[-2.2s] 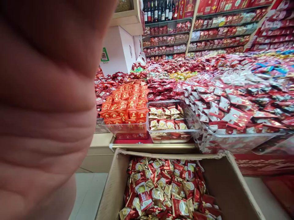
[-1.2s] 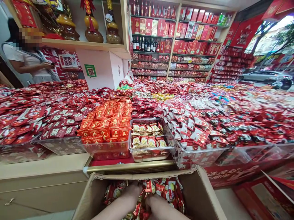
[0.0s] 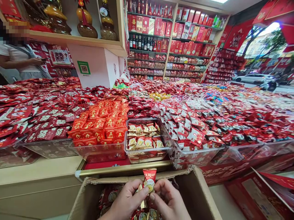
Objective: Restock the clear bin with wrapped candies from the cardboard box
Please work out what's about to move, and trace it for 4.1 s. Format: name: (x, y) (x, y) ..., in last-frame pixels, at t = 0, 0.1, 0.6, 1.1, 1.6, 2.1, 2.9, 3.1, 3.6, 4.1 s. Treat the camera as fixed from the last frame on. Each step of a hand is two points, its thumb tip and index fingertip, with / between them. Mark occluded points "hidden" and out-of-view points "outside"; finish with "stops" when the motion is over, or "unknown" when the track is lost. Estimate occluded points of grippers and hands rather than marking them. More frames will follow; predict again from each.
red and gold durian candy: (149, 180) (153, 167) (157, 130) (156, 136) (154, 144) (154, 144) hidden hidden hidden hidden
red and gold wrapped candy: hidden hidden hidden hidden (143, 185) (145, 188) (155, 128) (157, 133) (160, 141) (160, 141)
left hand: (149, 187)/(148, 196) (144, 183)/(148, 192) (141, 181)/(149, 192) (145, 186)/(150, 197) (146, 191)/(144, 174) (147, 187)/(143, 168) (144, 188)/(148, 185) (144, 191)/(148, 189) unknown
right hand: (152, 194)/(156, 192) (159, 177)/(159, 177) (158, 141)/(158, 140) (151, 142)/(153, 141) (147, 186)/(148, 181) (154, 197)/(148, 189) (155, 140)/(154, 141) (154, 139)/(153, 141) unknown

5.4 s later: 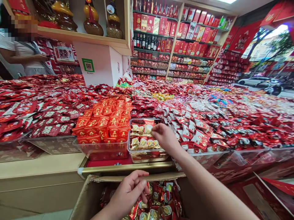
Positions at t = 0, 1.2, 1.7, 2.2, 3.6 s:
left hand: (147, 179)/(149, 177) outside/(139, 211) outside (151, 217)/(162, 207) (140, 166)/(140, 166)

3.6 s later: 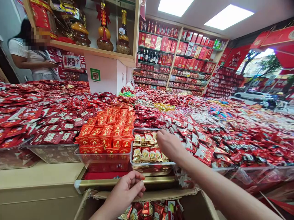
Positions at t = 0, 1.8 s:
right hand: (162, 140)/(159, 142) (163, 213)/(160, 214)

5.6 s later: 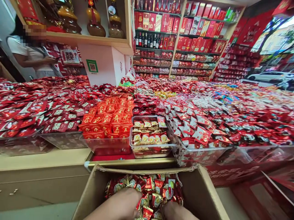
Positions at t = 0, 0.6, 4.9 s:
left hand: (137, 218)/(140, 206) (159, 197)/(159, 176) (145, 214)/(148, 212)

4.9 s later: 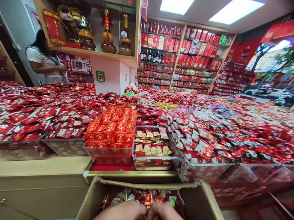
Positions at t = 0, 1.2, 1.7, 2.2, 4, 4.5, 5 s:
left hand: outside (150, 207)/(155, 200) (147, 216)/(155, 207) outside/(153, 213) unknown
right hand: outside/(150, 219) (153, 152)/(151, 152) (152, 154)/(150, 155) (149, 155)/(149, 153) (148, 195)/(147, 196) unknown

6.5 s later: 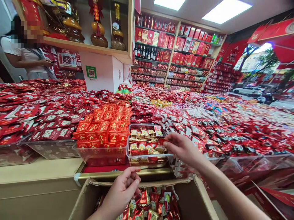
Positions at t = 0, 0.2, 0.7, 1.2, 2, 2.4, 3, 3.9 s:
red and gold wrapped candy: (161, 142) (155, 148) (150, 148) (148, 148) hidden hidden hidden hidden
left hand: (141, 178)/(141, 170) (141, 180)/(142, 172) (140, 184)/(144, 176) (145, 163)/(152, 160) (153, 152)/(154, 153) (153, 154)/(155, 152) (153, 152)/(150, 152) (155, 150)/(150, 152)
right hand: (164, 145)/(165, 146) (159, 145)/(156, 144) (157, 153)/(155, 155) (157, 154)/(155, 154) (162, 187)/(159, 187) outside/(146, 215) outside (181, 174)/(176, 174)

